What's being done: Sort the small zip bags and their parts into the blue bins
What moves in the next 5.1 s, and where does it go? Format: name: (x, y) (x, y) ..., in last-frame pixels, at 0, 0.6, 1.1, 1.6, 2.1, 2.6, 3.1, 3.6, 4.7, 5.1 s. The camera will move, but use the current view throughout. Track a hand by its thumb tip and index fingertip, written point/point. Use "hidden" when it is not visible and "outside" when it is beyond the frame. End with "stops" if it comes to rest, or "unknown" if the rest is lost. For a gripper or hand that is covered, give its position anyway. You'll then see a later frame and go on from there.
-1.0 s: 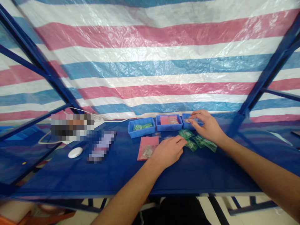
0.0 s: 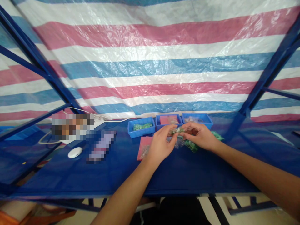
left hand: (178, 135)/(178, 127) (177, 132)/(173, 118) (181, 136)/(179, 126) (177, 133)/(177, 126) (177, 132)/(175, 126) (178, 132)/(175, 124) (178, 132)/(175, 123) (182, 136)/(180, 126) (180, 134)/(179, 126) (175, 131)/(178, 127)
right hand: (181, 136)/(181, 131) (180, 135)/(180, 132) (183, 132)/(179, 128) (180, 137)/(177, 128) (181, 134)/(178, 129) (181, 133)/(180, 129) (181, 132)/(182, 129) (183, 130)/(180, 129) stops

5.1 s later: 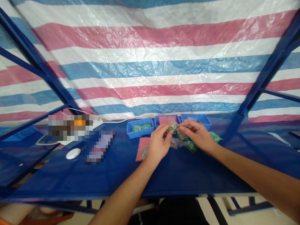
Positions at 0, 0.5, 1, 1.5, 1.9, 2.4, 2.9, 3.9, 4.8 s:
pale green zip bag of parts: (172, 129) (178, 126) (175, 127) (179, 125) (174, 127) (176, 128) (174, 128) (178, 126) (148, 125)
left hand: (174, 132)/(177, 128) (175, 131)/(172, 124) (174, 131)/(174, 127) (175, 131)/(174, 127) (180, 135)/(178, 127) (176, 132)/(174, 124) (179, 135)/(179, 127) (176, 134)/(177, 130) (153, 127)/(149, 126)

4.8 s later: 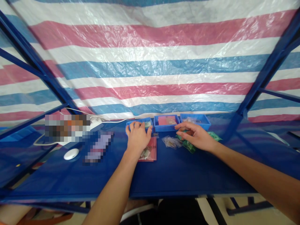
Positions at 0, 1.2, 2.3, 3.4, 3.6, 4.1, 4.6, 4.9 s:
clear zip bag of parts: (174, 143) (174, 136) (175, 138) (176, 135) (176, 135) (174, 132) stops
left hand: (152, 127)/(148, 126) (173, 139)/(175, 134) (173, 142)/(174, 142) (174, 138)/(175, 142) (175, 137)/(177, 139) (177, 139)/(178, 132) (173, 134)/(177, 133) (174, 136)/(174, 130)
right hand: (179, 134)/(176, 129) (179, 135)/(177, 136) (176, 140)/(175, 138) (176, 139)/(177, 135) (176, 138)/(177, 135) (176, 134)/(176, 131) (176, 137)/(174, 128) (176, 137)/(176, 133)

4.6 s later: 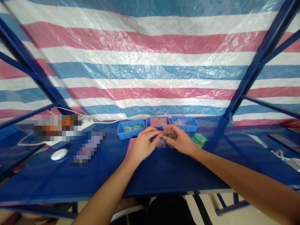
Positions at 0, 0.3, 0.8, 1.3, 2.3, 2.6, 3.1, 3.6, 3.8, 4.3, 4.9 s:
clear zip bag of parts: (164, 133) (164, 134) (165, 133) (162, 133) (162, 133) (162, 133) (161, 132) (163, 128) (171, 122) (178, 123) (178, 124)
clear zip bag of parts: (161, 144) (161, 144) (161, 144) (161, 144) (161, 144) (161, 144) (161, 144) (161, 144) (161, 144) (160, 145) (162, 137)
left hand: (161, 135)/(165, 135) (162, 137)/(163, 132) (164, 139)/(166, 133) (162, 135)/(164, 135) (165, 140)/(165, 135) (163, 138)/(164, 135) (162, 136)/(162, 131) (162, 137)/(159, 123) (162, 139)/(164, 131) (165, 149)/(167, 143) (162, 140)/(167, 134)
right hand: (164, 138)/(163, 130) (164, 139)/(165, 135) (166, 137)/(168, 133) (165, 135)/(167, 132) (164, 136)/(166, 134) (165, 135)/(164, 135) (164, 138)/(164, 134) (169, 130)/(169, 124) (177, 122)/(174, 120) (183, 122)/(180, 121) (166, 139)/(165, 134)

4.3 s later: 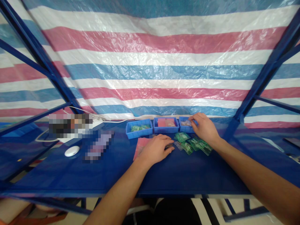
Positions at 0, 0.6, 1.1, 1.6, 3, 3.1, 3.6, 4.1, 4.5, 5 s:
clear zip bag of parts: (170, 145) (172, 137) (173, 137) (172, 136) (172, 134) (172, 134) (172, 134) (172, 132) (172, 133) (173, 135)
left hand: (174, 148)/(176, 143) (172, 140)/(177, 133) (171, 142)/(175, 130) (172, 141)/(174, 131) (178, 140)/(175, 135) (176, 139)/(174, 135) (172, 136)/(172, 131) (172, 136)/(170, 128) (172, 136)/(171, 129) (174, 136)/(172, 133)
right hand: (192, 122)/(189, 121) (176, 139)/(174, 133) (175, 138)/(174, 133) (174, 141)/(173, 134) (177, 134)/(174, 130) (176, 134)/(174, 130) (175, 139)/(174, 136) (176, 136)/(174, 134) stops

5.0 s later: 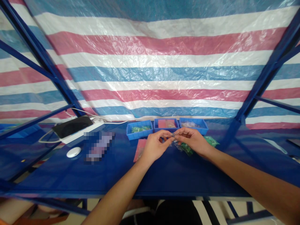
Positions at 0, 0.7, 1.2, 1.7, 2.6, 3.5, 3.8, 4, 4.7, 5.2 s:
clear zip bag of parts: (173, 136) (173, 137) (172, 136) (174, 134) (175, 133) (185, 123) (189, 123) stops
green zip bag of parts: hidden hidden hidden hidden hidden (182, 138) (182, 138) (182, 138) (181, 139) (174, 137)
left hand: (174, 138)/(173, 134) (168, 136)/(174, 136) (174, 139)/(173, 136) (172, 137)/(175, 137) (171, 136)/(172, 135) (171, 140)/(174, 138) (170, 140)/(172, 140) (169, 140)/(172, 140) (170, 141)/(172, 142) (172, 140)/(174, 136)
right hand: (177, 138)/(174, 135) (178, 135)/(175, 134) (178, 135)/(174, 135) (177, 137)/(175, 131) (178, 135)/(176, 130) (186, 126)/(184, 117) (193, 123)/(195, 120) (189, 128)/(187, 125) (185, 139)/(180, 139) (176, 140)/(174, 137)

